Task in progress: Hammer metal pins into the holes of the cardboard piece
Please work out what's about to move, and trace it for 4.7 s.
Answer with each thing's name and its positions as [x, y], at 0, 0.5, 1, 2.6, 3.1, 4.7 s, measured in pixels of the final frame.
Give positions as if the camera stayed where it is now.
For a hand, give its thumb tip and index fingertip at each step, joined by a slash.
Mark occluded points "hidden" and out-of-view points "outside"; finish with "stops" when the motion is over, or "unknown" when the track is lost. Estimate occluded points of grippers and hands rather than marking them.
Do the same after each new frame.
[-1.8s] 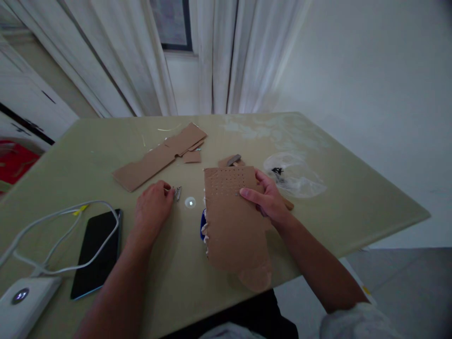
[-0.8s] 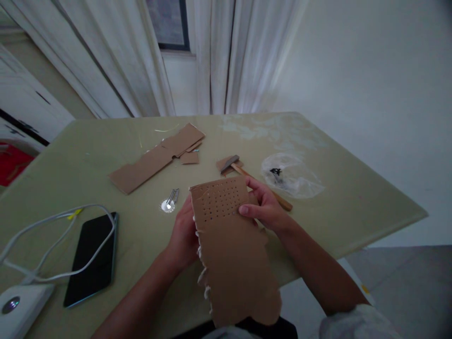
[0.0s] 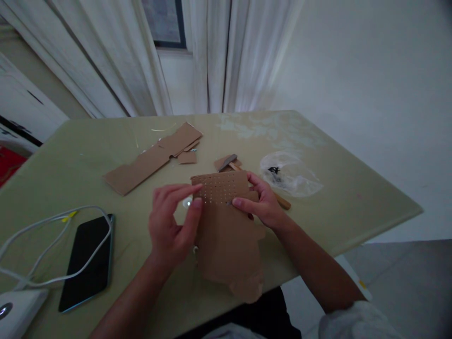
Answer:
perforated cardboard piece: [226, 229] [226, 241] [227, 229] [228, 251] [229, 236] [227, 229]
left hand: [198, 197]/[200, 187] [220, 209]/[224, 212] [169, 180]/[169, 181] unknown
right hand: [231, 202]/[233, 184] [225, 214]/[226, 190] [231, 196]/[232, 182] [237, 211]/[234, 192] [239, 202]/[236, 183] [237, 194]/[237, 182]

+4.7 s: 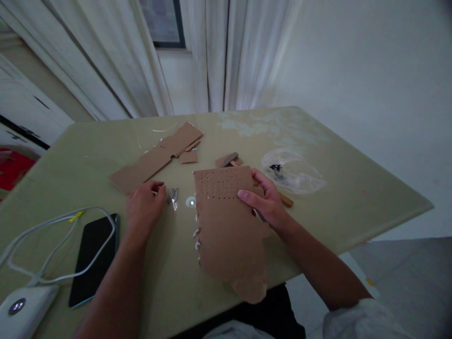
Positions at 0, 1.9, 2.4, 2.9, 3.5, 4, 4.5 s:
perforated cardboard piece: [228, 227] [224, 251] [228, 224] [230, 238] [225, 222] [238, 214] [238, 215]
metal pin: hidden hidden hidden [230, 207] [199, 198] [164, 190] hidden
right hand: [237, 192]/[237, 180] [235, 213]/[234, 198] [237, 196]/[240, 184] [227, 211]/[231, 191] [234, 195]/[236, 183] [246, 177]/[244, 171] [243, 175]/[242, 175]

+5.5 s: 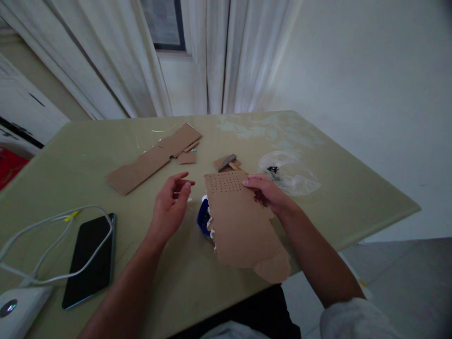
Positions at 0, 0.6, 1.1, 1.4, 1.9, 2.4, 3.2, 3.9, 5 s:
hammer with wooden handle: [248, 175] [248, 175] [248, 175] [248, 175] [248, 175] [248, 175] [248, 175] [250, 177] [302, 152]
left hand: [188, 184]/[187, 176] [198, 186]/[203, 182] [209, 191]/[212, 196] [211, 192]/[214, 196] [211, 191]/[215, 194] [197, 186]/[211, 192] [167, 190]/[166, 188] [165, 193]/[164, 196] [205, 193]/[204, 194]
right hand: [239, 184]/[245, 189] [234, 185]/[239, 190] [232, 189]/[236, 193] [230, 193]/[234, 196] [229, 187]/[229, 190] [234, 186]/[233, 189] [230, 187]/[235, 193] [246, 175]/[249, 173] [299, 156]/[285, 166]

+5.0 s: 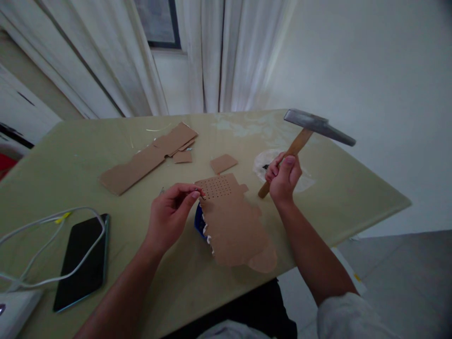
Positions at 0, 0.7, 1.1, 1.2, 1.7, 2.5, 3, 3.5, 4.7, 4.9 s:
hammer with wooden handle: [295, 149] [287, 155] [289, 152] [290, 152] [288, 152] [287, 152] [287, 152] [286, 152] [260, 164] [246, 179]
left hand: [199, 191]/[198, 192] [202, 195]/[204, 196] stops
right hand: [292, 153]/[279, 163] [284, 159]/[273, 171] [287, 157]/[274, 169] [287, 157]/[274, 168] [285, 157]/[274, 168] [284, 157]/[272, 168] [284, 156]/[273, 168] [284, 156]/[273, 168] [258, 156]/[254, 171] [234, 178]/[252, 186]

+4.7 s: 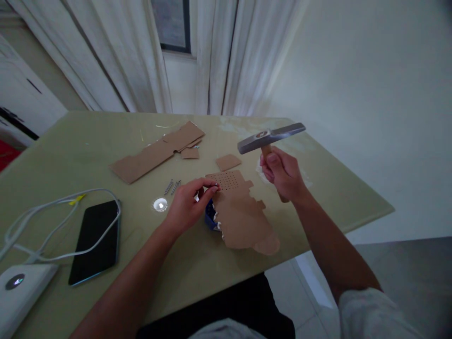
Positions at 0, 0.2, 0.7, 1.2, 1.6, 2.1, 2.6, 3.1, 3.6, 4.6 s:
hammer with wooden handle: [270, 159] [259, 170] [253, 179] [256, 173] [257, 173] [258, 171] [255, 178] [254, 178] [256, 175] [253, 185]
left hand: [216, 188]/[217, 188] [216, 188]/[217, 188] [216, 189]/[220, 188] [216, 189]/[219, 190] [216, 190]/[220, 190] [216, 190]/[220, 191] [216, 190]/[220, 192] [217, 191]/[220, 192] [217, 191]/[220, 192] [222, 200]/[220, 187]
right hand: [270, 152]/[262, 166] [249, 169]/[260, 179] [236, 175]/[251, 182] [236, 171]/[250, 181] [238, 169]/[250, 180] [238, 171]/[249, 181] [236, 174]/[249, 184] [236, 176]/[247, 185] [236, 173]/[247, 183] [235, 182]/[245, 188]

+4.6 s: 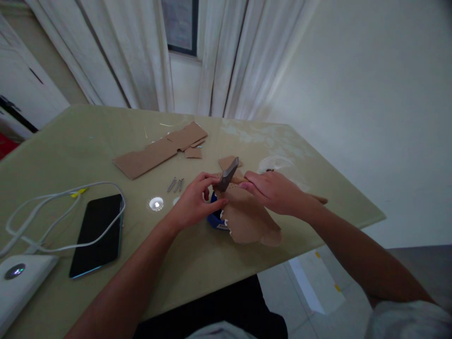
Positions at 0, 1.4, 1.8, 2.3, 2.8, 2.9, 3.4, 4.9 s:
perforated cardboard piece: [244, 216] [244, 216] [244, 216] [246, 203] [242, 204] [242, 205] stops
hammer with wooden handle: [257, 186] [255, 187] [285, 150] [292, 150] [288, 151] stops
left hand: [226, 199]/[224, 187] [226, 200]/[223, 187] [222, 192]/[216, 174] [217, 180]/[207, 177] [213, 180]/[203, 178] [214, 180]/[205, 178] [167, 177]/[164, 181] [211, 177]/[211, 177]
right hand: [240, 182]/[249, 188] [238, 184]/[248, 191] [289, 138]/[277, 157] [299, 144]/[283, 158] stops

